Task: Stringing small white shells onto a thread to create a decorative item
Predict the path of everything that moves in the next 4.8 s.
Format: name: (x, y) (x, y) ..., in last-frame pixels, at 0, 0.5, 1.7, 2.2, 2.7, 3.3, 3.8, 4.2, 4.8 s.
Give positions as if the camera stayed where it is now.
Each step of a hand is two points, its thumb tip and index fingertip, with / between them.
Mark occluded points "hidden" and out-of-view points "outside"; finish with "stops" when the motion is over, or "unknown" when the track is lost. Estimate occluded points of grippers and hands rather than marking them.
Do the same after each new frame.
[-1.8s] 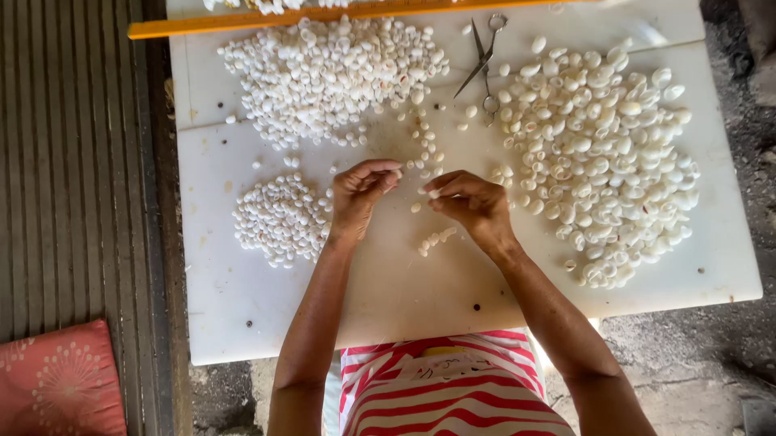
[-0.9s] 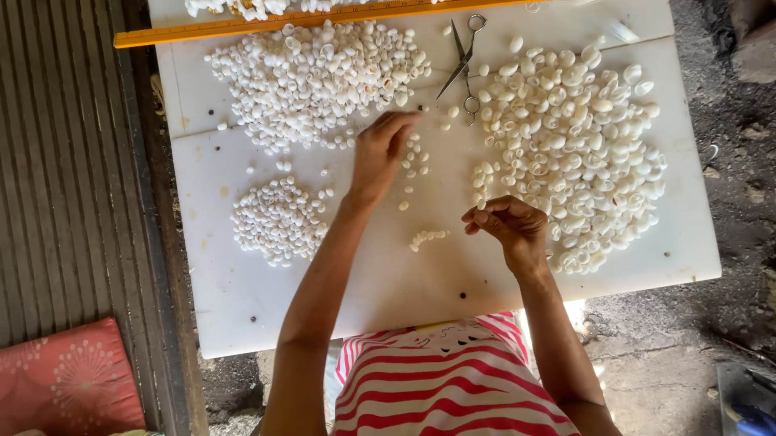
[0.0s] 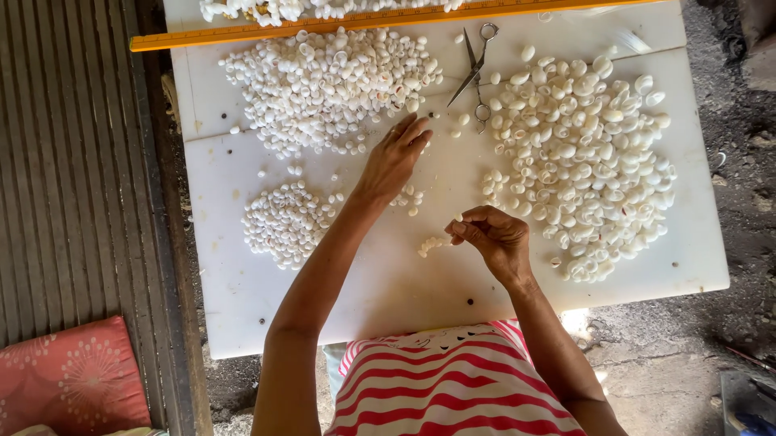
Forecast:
left hand: (419, 139)/(429, 133) (392, 197)/(405, 189) (403, 205)/(399, 201) (375, 198)/(378, 197) (388, 209)/(383, 204) (408, 224)/(407, 205) (415, 230)/(417, 217) (428, 230)/(429, 225) (415, 214)/(417, 215)
right hand: (456, 225)/(456, 224) (459, 222)/(460, 220) (438, 240)/(439, 239) (436, 239)/(438, 238) (432, 242)/(434, 241) (418, 252)/(420, 249) (420, 245)/(421, 240) (427, 245)/(427, 237) (432, 247)/(429, 242)

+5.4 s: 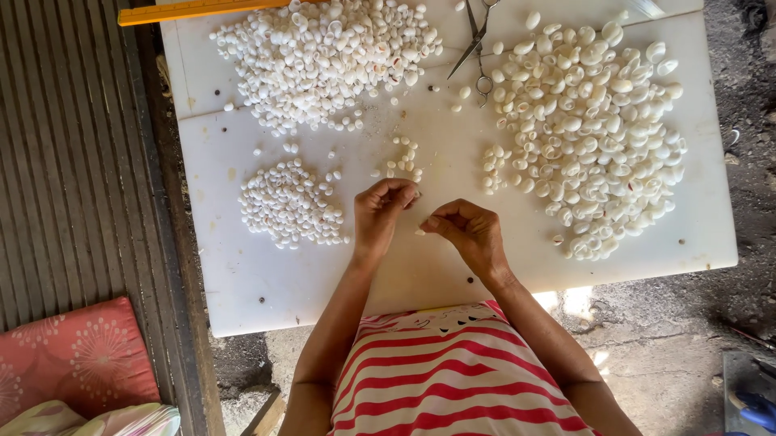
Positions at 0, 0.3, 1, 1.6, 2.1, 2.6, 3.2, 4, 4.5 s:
left hand: (414, 189)/(414, 188) (414, 201)/(415, 182) (413, 219)/(415, 214) (395, 175)/(379, 173) (403, 194)/(401, 174) (408, 208)/(411, 194) (375, 180)/(366, 174) (376, 176)/(375, 170) (357, 212)/(362, 208)
right hand: (427, 221)/(428, 219) (420, 227)/(422, 225) (408, 237)/(410, 221) (426, 219)/(426, 217) (411, 225)/(413, 223) (413, 222)/(415, 218) (414, 227)/(413, 223) (399, 213)/(402, 211) (442, 193)/(444, 197)

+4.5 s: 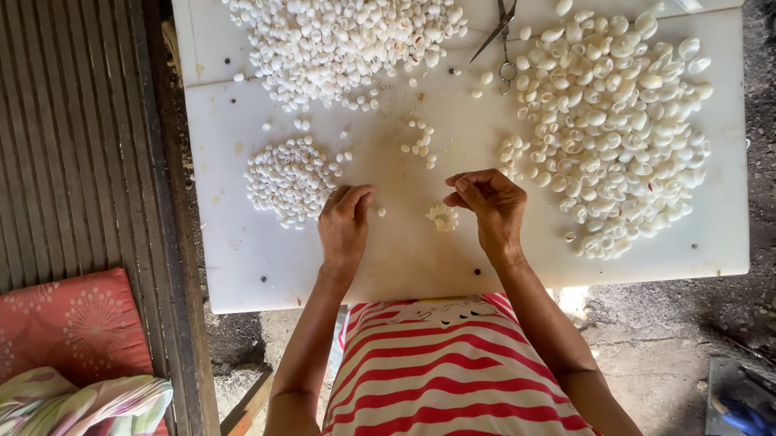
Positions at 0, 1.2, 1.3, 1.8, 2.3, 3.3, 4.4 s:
thread strung with small white shells: (443, 218) (441, 238) (442, 234) (433, 233) (446, 219) (448, 236) (445, 239)
left hand: (367, 195)/(373, 191) (414, 192)/(411, 185) (417, 198)/(412, 189) (419, 193)/(411, 173) (472, 107)/(482, 100) (427, 175)/(428, 165) (437, 190)/(436, 186)
right hand: (458, 180)/(461, 184) (427, 214)/(430, 212) (433, 210)/(435, 210) (426, 225)/(430, 222) (465, 217)/(461, 214) (433, 209)/(435, 206) (437, 212)/(435, 209)

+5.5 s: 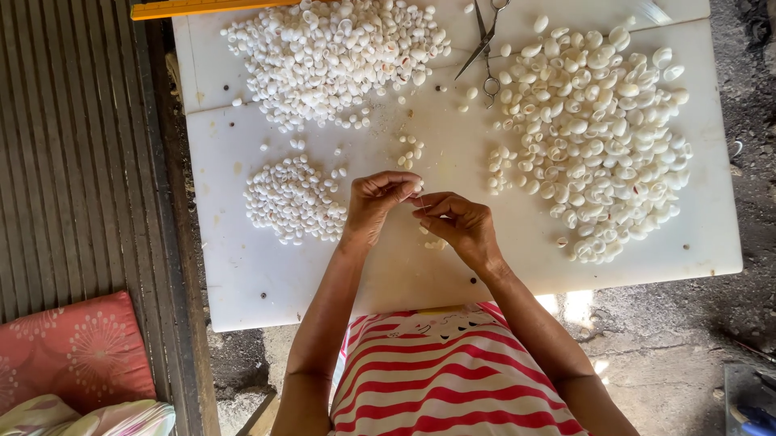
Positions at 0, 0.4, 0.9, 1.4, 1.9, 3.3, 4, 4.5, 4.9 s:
small white shell: hidden hidden hidden hidden hidden (457, 167) (432, 186) (465, 163) hidden
left hand: (415, 185)/(416, 177) (411, 187)/(414, 182) (421, 207)/(419, 200) (397, 165)/(401, 159) (408, 178)/(407, 171) (456, 160)/(460, 156) (429, 180)/(435, 175) (471, 154)/(470, 153) (408, 121)/(413, 120)
right hand: (419, 222)/(423, 219) (416, 223)/(418, 220) (416, 223)/(417, 214) (432, 212)/(431, 211) (421, 215)/(423, 213) (460, 205)/(457, 205) (442, 216)/(443, 218) (437, 233)/(433, 231) (462, 204)/(458, 205)

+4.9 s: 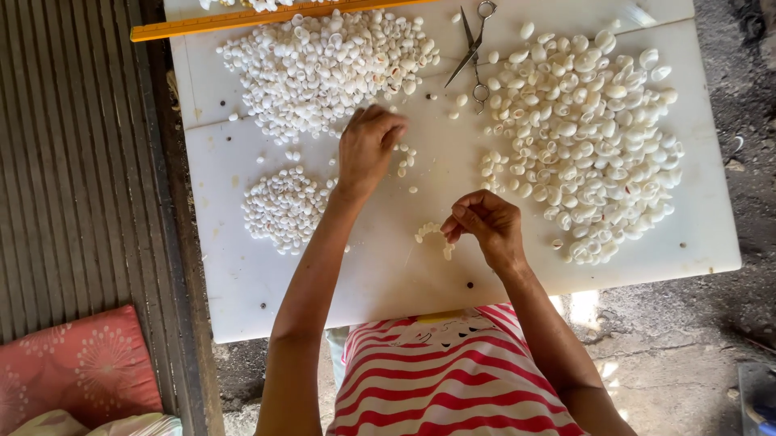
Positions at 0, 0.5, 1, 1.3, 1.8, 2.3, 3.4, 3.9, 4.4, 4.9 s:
thread strung with small white shells: (433, 233) (434, 231) (437, 242) (433, 246) (430, 249) (427, 244) (436, 235) (432, 247) stops
left hand: (402, 129)/(406, 127) (406, 156)/(402, 144) (398, 166)/(401, 162) (407, 188)/(407, 168) (404, 201)/(405, 177) (406, 212)/(409, 185) (412, 144)/(405, 148) (407, 189)/(405, 172) (408, 203)/(411, 192) (402, 205)/(406, 189)
right hand: (457, 208)/(453, 209) (453, 205)/(451, 206) (428, 209)/(430, 209) (421, 220)/(422, 219) (415, 226)/(415, 223) (415, 219)/(416, 214) (454, 200)/(454, 200) (419, 221)/(421, 219) (414, 220)/(415, 216) (410, 226)/(411, 222)

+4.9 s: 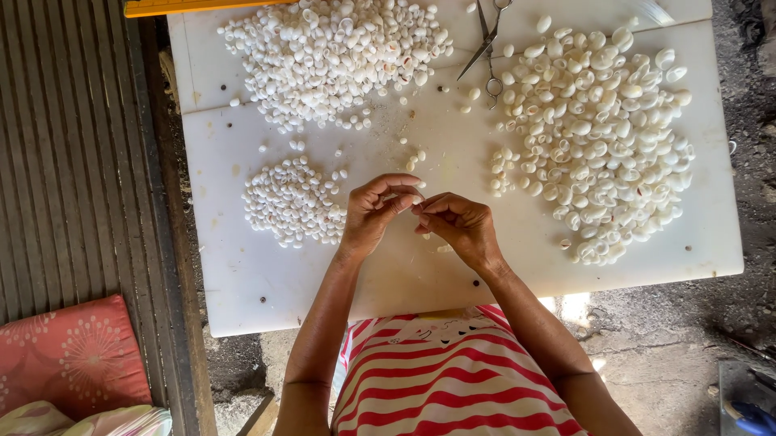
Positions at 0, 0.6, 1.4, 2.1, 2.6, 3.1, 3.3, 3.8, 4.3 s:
left hand: (412, 198)/(417, 182) (416, 207)/(420, 201) (416, 162)/(418, 153) (418, 179)/(421, 172) (417, 188)/(421, 182) (423, 194)/(425, 189) (389, 148)/(388, 129) (404, 183)/(397, 155) (365, 144)/(368, 145)
right hand: (419, 220)/(421, 216) (419, 222)/(421, 217) (459, 208)/(453, 201) (436, 213)/(437, 214) (432, 216)/(431, 217) (448, 193)/(427, 194) (434, 209)/(429, 211) (448, 200)/(443, 200) (447, 205)/(446, 209)

